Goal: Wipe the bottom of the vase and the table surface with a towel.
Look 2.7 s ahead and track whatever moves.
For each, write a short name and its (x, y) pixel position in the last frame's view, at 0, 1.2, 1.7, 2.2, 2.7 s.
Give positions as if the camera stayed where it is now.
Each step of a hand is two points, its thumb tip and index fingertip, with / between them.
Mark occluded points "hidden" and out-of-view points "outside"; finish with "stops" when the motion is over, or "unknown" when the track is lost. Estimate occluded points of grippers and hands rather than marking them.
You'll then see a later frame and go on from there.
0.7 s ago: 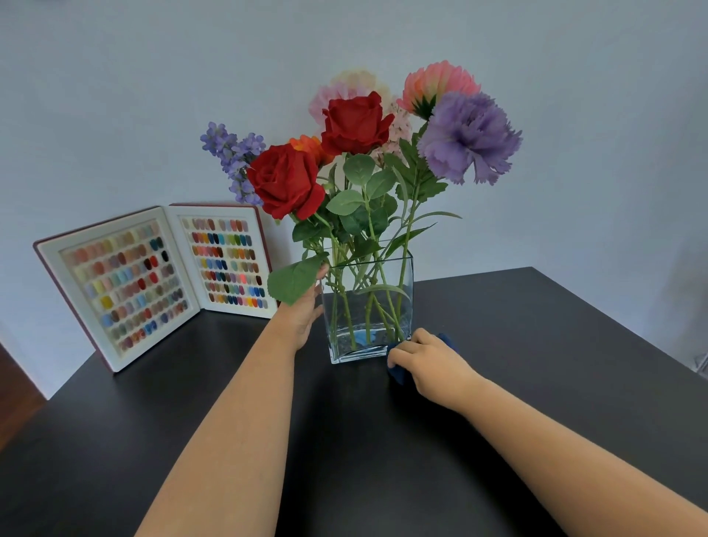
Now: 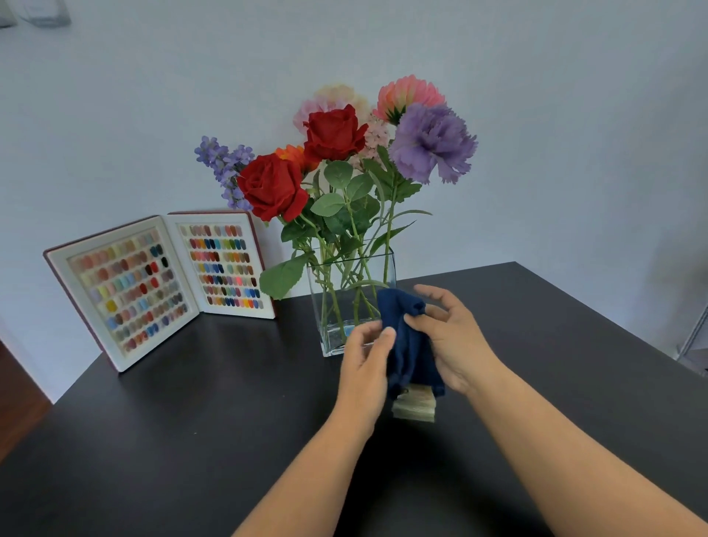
dark blue towel: (407, 345) (479, 409) (698, 465) (698, 462) (679, 465)
left hand: (388, 331)/(387, 324) (424, 353)/(454, 361) (659, 455)/(632, 415) (653, 433)/(651, 400) (698, 478)/(649, 416)
right hand: (404, 318)/(411, 290) (519, 364)/(506, 367) outside outside (684, 428)/(665, 393)

